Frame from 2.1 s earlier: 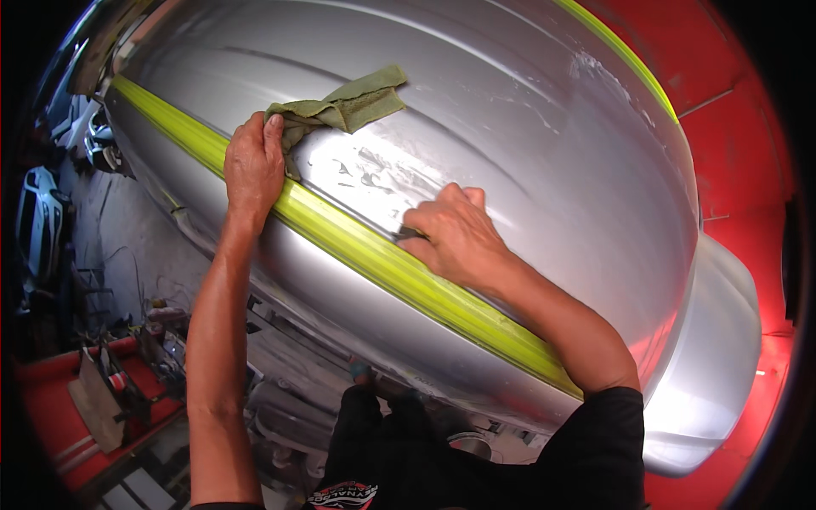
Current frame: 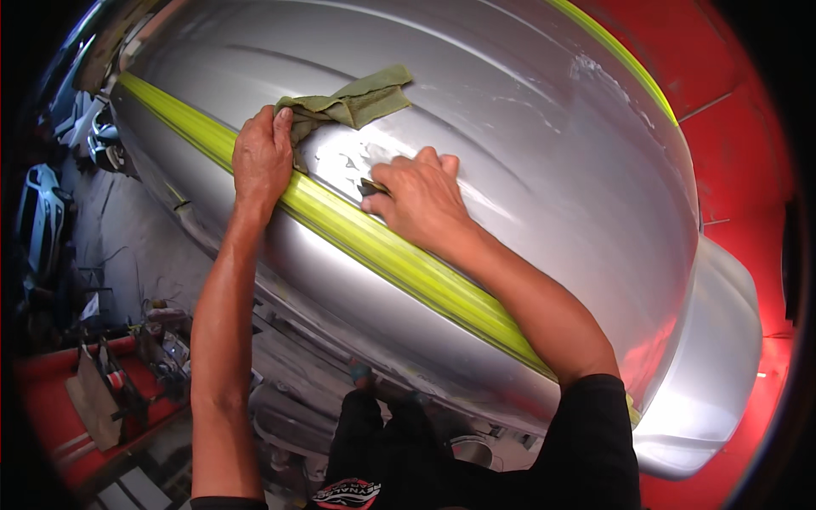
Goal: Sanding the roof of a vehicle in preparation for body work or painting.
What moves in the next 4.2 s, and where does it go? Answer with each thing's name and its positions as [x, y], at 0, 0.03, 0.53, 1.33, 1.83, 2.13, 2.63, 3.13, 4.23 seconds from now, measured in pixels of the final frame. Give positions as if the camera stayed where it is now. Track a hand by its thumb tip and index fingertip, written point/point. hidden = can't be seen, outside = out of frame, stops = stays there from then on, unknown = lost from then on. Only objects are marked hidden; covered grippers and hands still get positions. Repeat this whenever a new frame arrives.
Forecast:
dark gray folded sandpaper: [370, 187] [351, 175] [325, 150] [354, 162] [383, 172] [362, 162] [365, 130] [402, 192] [397, 178]
left hand: [287, 108]/[277, 127] [286, 108]/[277, 126] [295, 109]/[287, 122] stops
right hand: [375, 211]/[393, 200] [350, 194]/[369, 184] [328, 172]/[343, 161] [358, 184]/[376, 173] [368, 183]/[383, 174] [356, 175]/[370, 167] [361, 145]/[372, 137] [416, 211]/[390, 192] [410, 205]/[377, 185]

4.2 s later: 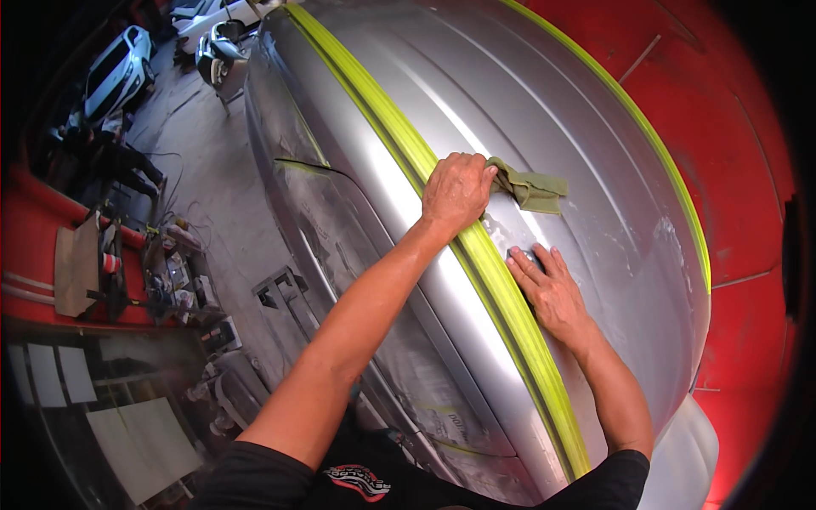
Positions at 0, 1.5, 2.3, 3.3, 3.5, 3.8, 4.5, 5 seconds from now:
olive green cloth rag: [527, 187] [524, 186] [524, 185] [522, 185] [522, 183] [519, 184] [518, 181] [519, 173]
dark gray folded sandpaper: [530, 261] [501, 224] [519, 223] [534, 279] [539, 295] [543, 307] [601, 308] [603, 449]
left hand: [493, 169]/[478, 175] [492, 164]/[474, 169] [492, 163]/[474, 169] [490, 163]/[471, 169] [489, 162]/[470, 168] [488, 163]/[468, 169] [483, 158]/[465, 162] [493, 180]/[497, 146]
right hand: [529, 285]/[513, 258] [503, 246]/[487, 226] [531, 244]/[521, 222] [545, 301]/[528, 273] [548, 315]/[528, 289] [548, 328]/[534, 303] [620, 311]/[611, 294] [601, 469]/[609, 460]

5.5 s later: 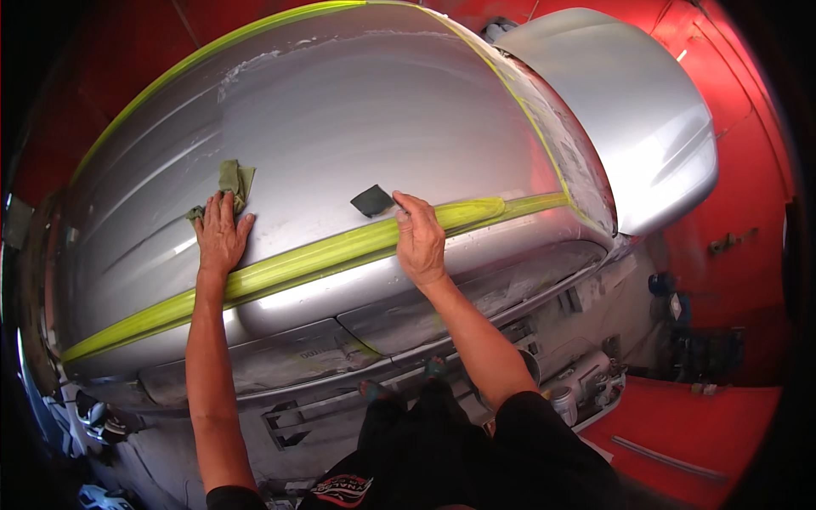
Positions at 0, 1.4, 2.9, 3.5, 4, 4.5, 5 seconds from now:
olive green cloth rag: [231, 186] [137, 255] [316, 176] [316, 176] [316, 176] [316, 176] [331, 167]
dark gray folded sandpaper: [374, 201] [417, 190] [395, 191] [392, 193] [372, 215] [350, 236] [515, 336]
left hand: [248, 217]/[227, 194] [130, 270]/[127, 261] [208, 238]/[192, 225] [291, 213]/[279, 200] [342, 234]/[312, 191] [334, 252]/[336, 252] [317, 201]/[300, 160]
right hand: [400, 212]/[398, 195] [438, 197]/[432, 188] [420, 197]/[418, 190] [417, 200]/[412, 187] [395, 212]/[387, 214] [353, 271]/[351, 224] [514, 338]/[513, 330]

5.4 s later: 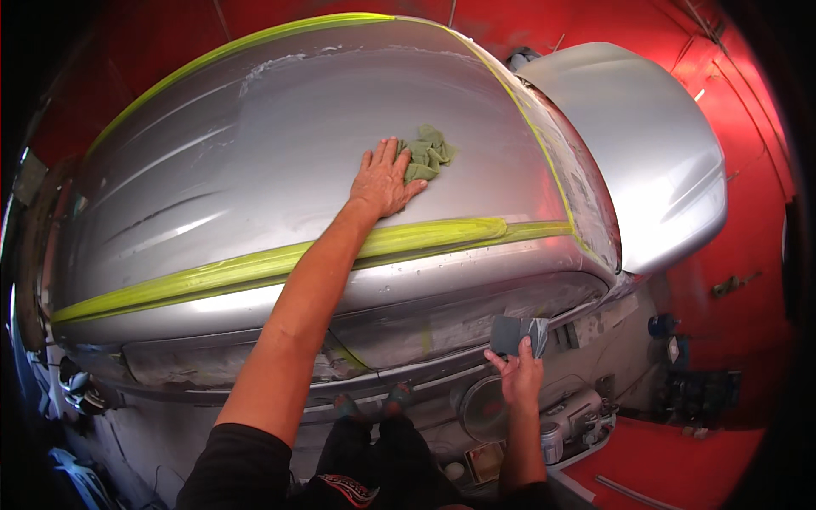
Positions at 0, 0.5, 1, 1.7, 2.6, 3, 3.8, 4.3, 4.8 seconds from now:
olive green cloth rag: [425, 154] [382, 159] [210, 194] [511, 391] [480, 408] [482, 412] hidden hidden hidden
dark gray folded sandpaper: [518, 335] [520, 376] [487, 425] hidden [480, 419] [464, 406] [501, 397] [545, 214] [492, 157]
left hand: [420, 181]/[400, 147] [356, 178]/[350, 157] [186, 203]/[189, 203] [508, 419]/[507, 400] [333, 193]/[310, 164] [361, 156]/[339, 125] [306, 198]/[306, 162] [461, 206]/[450, 177] [316, 165]/[295, 139]
right hand: [528, 339]/[516, 331] [530, 375]/[521, 378] [492, 423]/[487, 423] [521, 390]/[505, 377] [483, 413]/[479, 420] [463, 402]/[462, 401] [509, 398]/[506, 394] [569, 211]/[543, 204] [490, 157]/[494, 152]

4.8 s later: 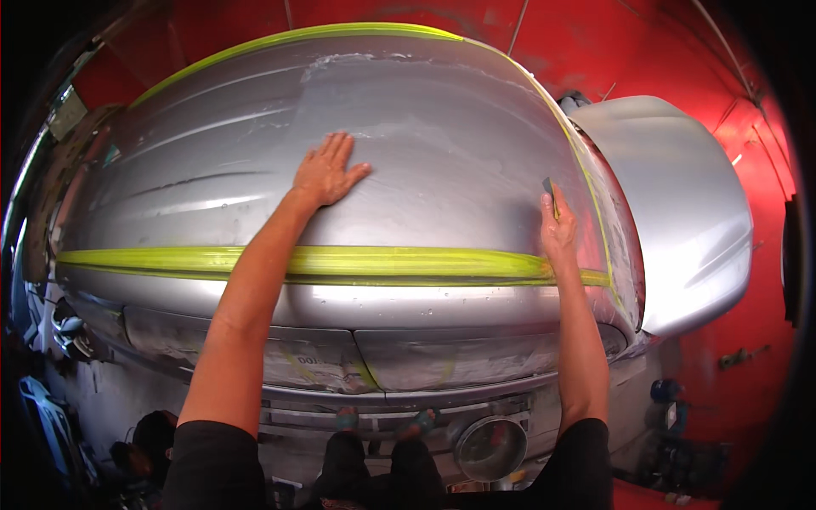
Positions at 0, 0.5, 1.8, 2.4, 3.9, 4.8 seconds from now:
dark gray folded sandpaper: [551, 196] [541, 185] [388, 84] [391, 83] [426, 69] [368, 67]
left hand: [373, 169]/[354, 137] [329, 148]/[307, 128] unknown
right hand: [550, 195]/[551, 192] [525, 184]/[547, 182] [379, 91]/[391, 83] [390, 90]/[397, 82] [421, 75]/[429, 69] [367, 69]/[372, 65]

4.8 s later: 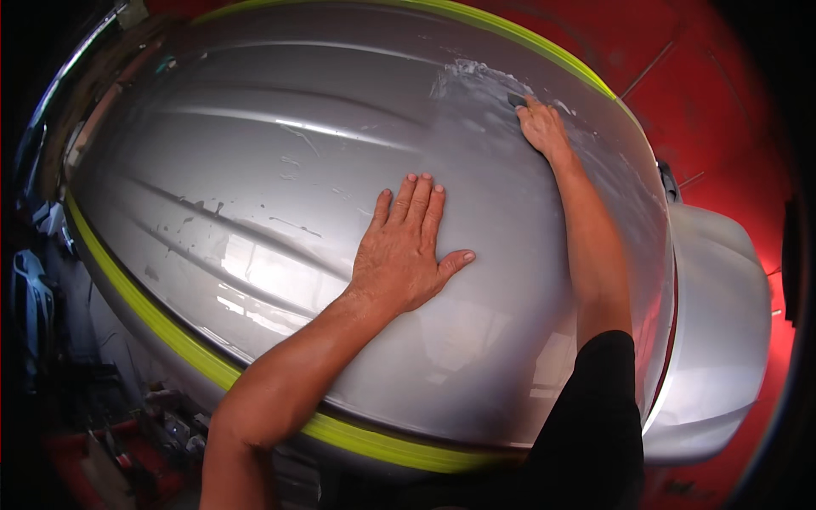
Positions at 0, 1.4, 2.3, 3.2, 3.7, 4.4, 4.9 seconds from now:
dark gray folded sandpaper: [520, 102] [521, 125] [656, 250] [654, 299] [653, 297] [645, 290] [657, 302]
left hand: [468, 253]/[436, 187] [454, 251]/[426, 184] [439, 241]/[422, 180] [442, 244]/[423, 182] unknown
right hand: [520, 107]/[524, 100] [511, 128]/[533, 120] [648, 245]/[653, 250] [646, 299]/[651, 298] [647, 294]/[652, 288] [634, 287]/[643, 287] [645, 292]/[652, 297]

